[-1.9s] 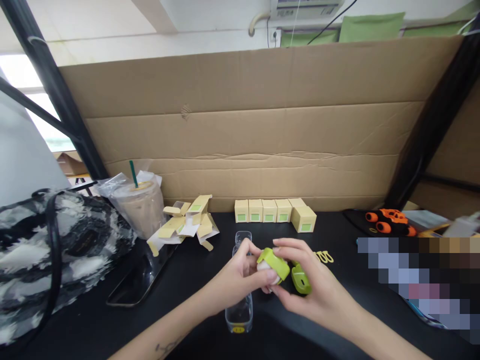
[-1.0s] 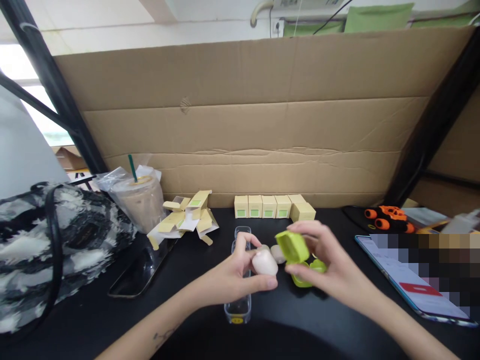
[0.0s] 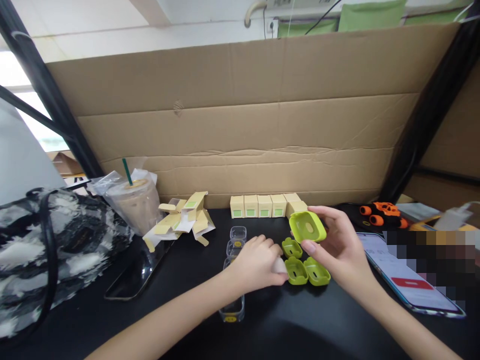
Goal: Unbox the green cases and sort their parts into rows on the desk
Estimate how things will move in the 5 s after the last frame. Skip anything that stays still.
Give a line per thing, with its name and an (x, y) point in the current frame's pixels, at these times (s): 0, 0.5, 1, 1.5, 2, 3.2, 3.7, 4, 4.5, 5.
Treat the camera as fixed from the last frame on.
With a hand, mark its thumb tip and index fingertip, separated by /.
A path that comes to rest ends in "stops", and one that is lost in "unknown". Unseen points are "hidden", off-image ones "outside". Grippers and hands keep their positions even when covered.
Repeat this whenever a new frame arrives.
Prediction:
green case lid: (307, 228) (304, 231) (265, 251) (261, 265) (267, 271) (276, 235) (272, 235) stops
yellow loop strap: hidden (320, 248) (273, 246) (267, 261) hidden (250, 251) (254, 262) (304, 218) (323, 246) (324, 248)
left hand: (288, 280)/(278, 262) (285, 261)/(280, 256) (268, 252)/(277, 251) (272, 268)/(273, 268) (272, 279)/(273, 269) (254, 251)/(252, 250) (263, 270)/(262, 267) (262, 257)/(261, 252) (261, 258)/(262, 255) (254, 249)/(254, 246)
right hand: (303, 239)/(311, 212) (297, 244)/(304, 216) (280, 262)/(270, 246) (273, 269)/(272, 277) (272, 289)/(260, 252) (275, 236)/(268, 225) (271, 268)/(257, 262) (312, 224)/(307, 222) (317, 239)/(317, 236) (303, 217)/(300, 205)

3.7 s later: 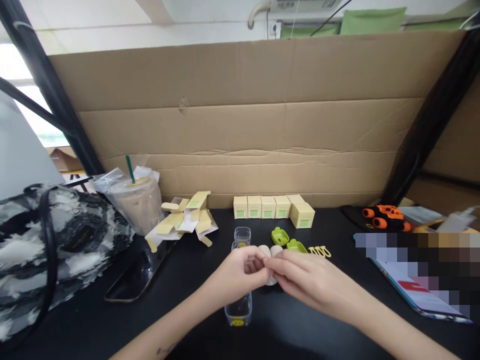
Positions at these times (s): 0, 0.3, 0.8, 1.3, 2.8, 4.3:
yellow loop strap: (268, 263) (314, 219) (329, 248) stops
small yellow carton with green label: (302, 215) (302, 215) (302, 215) (300, 214) (269, 245) (266, 238)
left hand: (272, 272)/(270, 269) (270, 258)/(269, 253) (270, 259)/(269, 256) (262, 250)/(261, 247) (258, 259)/(271, 239) (255, 253)/(262, 229)
right hand: (280, 270)/(266, 263) (319, 225)/(313, 223) (321, 241)/(321, 238) (307, 219)/(304, 206) (277, 258)/(271, 241) (284, 254)/(281, 255)

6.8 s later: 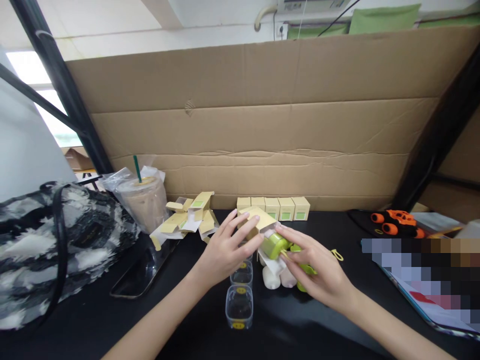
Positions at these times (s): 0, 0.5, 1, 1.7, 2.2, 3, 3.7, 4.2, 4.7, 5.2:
small yellow carton with green label: (257, 224) (237, 210) (247, 223) (258, 236) (259, 241) (252, 255) (266, 233) (193, 198) (192, 198) (189, 197)
green case lid: (275, 246) (291, 310) stops
clear plastic case cover: (266, 241) (279, 316) (288, 332) stops
yellow loop strap: (284, 254) (299, 298) (293, 306) stops
left hand: (247, 241)/(263, 237) (235, 219)/(220, 202) (243, 220)/(238, 218) (255, 236)/(249, 232) (254, 233)/(250, 234) (262, 246)/(240, 224) (252, 251)/(261, 243) (180, 205)/(191, 194) (182, 210)/(182, 193) (192, 210)/(201, 197)
right hand: (287, 259)/(288, 265) (300, 301)/(300, 301) (283, 265)/(271, 257) (280, 255)/(272, 257) (287, 262)/(274, 262) (276, 280)/(261, 274) (281, 253)/(267, 242) (291, 270)/(277, 261) (293, 273)/(282, 275) (308, 341)/(290, 304)

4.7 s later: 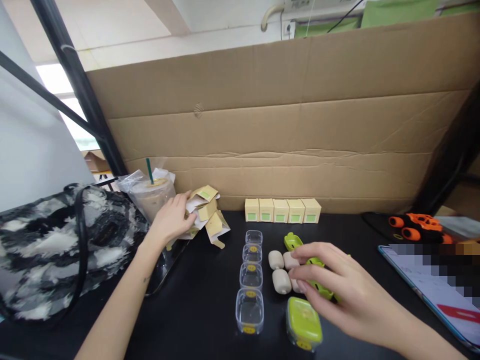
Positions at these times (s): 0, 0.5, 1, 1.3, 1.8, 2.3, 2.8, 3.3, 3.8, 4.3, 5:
green case lid: (305, 321) (304, 320) (288, 270) (282, 265) (286, 264) (310, 238) (308, 242) (301, 247) (282, 247) (289, 247) (292, 251)
clear plastic case cover: (301, 340) (301, 339) (275, 272) (271, 265) (273, 268) (242, 231) (234, 239) stops
whitish rounded roller: hidden hidden hidden hidden hidden (301, 244) (299, 248) (292, 253) (272, 249) (280, 254) (281, 258)
yellow loop strap: (307, 315) (306, 312) (293, 262) (287, 256) (298, 254) (323, 230) (321, 233) (315, 238) (296, 244) (296, 236) (294, 242)
left hand: (192, 211)/(192, 194) (202, 211)/(211, 198) (283, 299)/(282, 254) (279, 287)/(277, 254) (279, 285)/(277, 252) (240, 243)/(243, 221) (232, 247)/(236, 228) (241, 229)/(244, 219) (275, 240)/(283, 248) (297, 264)/(279, 245) (289, 268)/(286, 244)
right hand: (306, 278)/(294, 280) (323, 350)/(303, 310) (294, 284)/(285, 260) (287, 271)/(279, 254) (297, 256)/(291, 260) (320, 231)/(314, 237) (318, 233)/(313, 239) (311, 240)/(305, 244) (297, 254)/(293, 245) (293, 265)/(291, 248) (291, 269)/(286, 234)

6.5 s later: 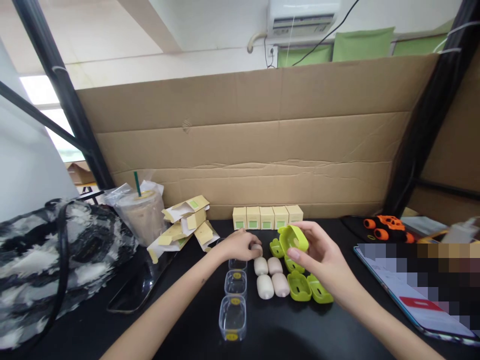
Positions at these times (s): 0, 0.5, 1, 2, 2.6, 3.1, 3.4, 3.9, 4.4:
green case lid: (294, 242) (269, 263) (260, 265) (257, 265) (266, 278) (272, 289) (274, 290) (266, 266) (295, 238)
yellow loop strap: hidden (278, 255) (264, 260) (253, 247) (252, 273) (281, 253) (296, 244) (316, 230) (324, 242)
left hand: (261, 252)/(264, 249) (268, 267)/(272, 267) (268, 274)/(266, 267) (263, 266)/(260, 259) (272, 290)/(271, 263) (278, 302)/(274, 275) (278, 303)/(275, 281) (266, 277)/(262, 265) (300, 236)/(296, 231)
right hand: (286, 250)/(290, 229) (270, 277)/(269, 252) (273, 263)/(271, 265) (278, 261)/(277, 252) (270, 280)/(262, 280) (284, 294)/(279, 294) (285, 286)/(286, 289) (313, 231)/(323, 236) unknown

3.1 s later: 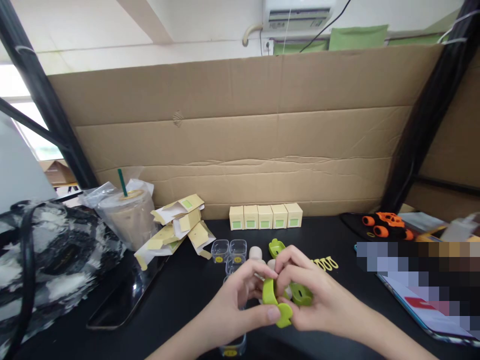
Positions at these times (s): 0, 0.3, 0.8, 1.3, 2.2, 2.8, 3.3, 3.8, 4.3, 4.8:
green case lid: (275, 302) (278, 302) (269, 275) (295, 239) (296, 248) stops
yellow loop strap: (287, 262) (302, 249) (323, 232) (330, 244) (341, 262) (337, 266) stops
small yellow carton with green label: (294, 215) (294, 215) (294, 215) (294, 215) (294, 215) (294, 217) (278, 233) (266, 267) (262, 264) (252, 255)
left hand: (282, 317)/(277, 284) (283, 317)/(277, 290) (267, 286)/(262, 272) (300, 236)/(296, 231) (301, 241)/(298, 235) (239, 247)/(247, 249) (265, 264)/(261, 229) (260, 277)/(272, 246) (257, 279)/(265, 249) (242, 260)/(251, 246)
right hand: (287, 303)/(283, 306) (288, 294)/(290, 299) (314, 231)/(325, 235) unknown

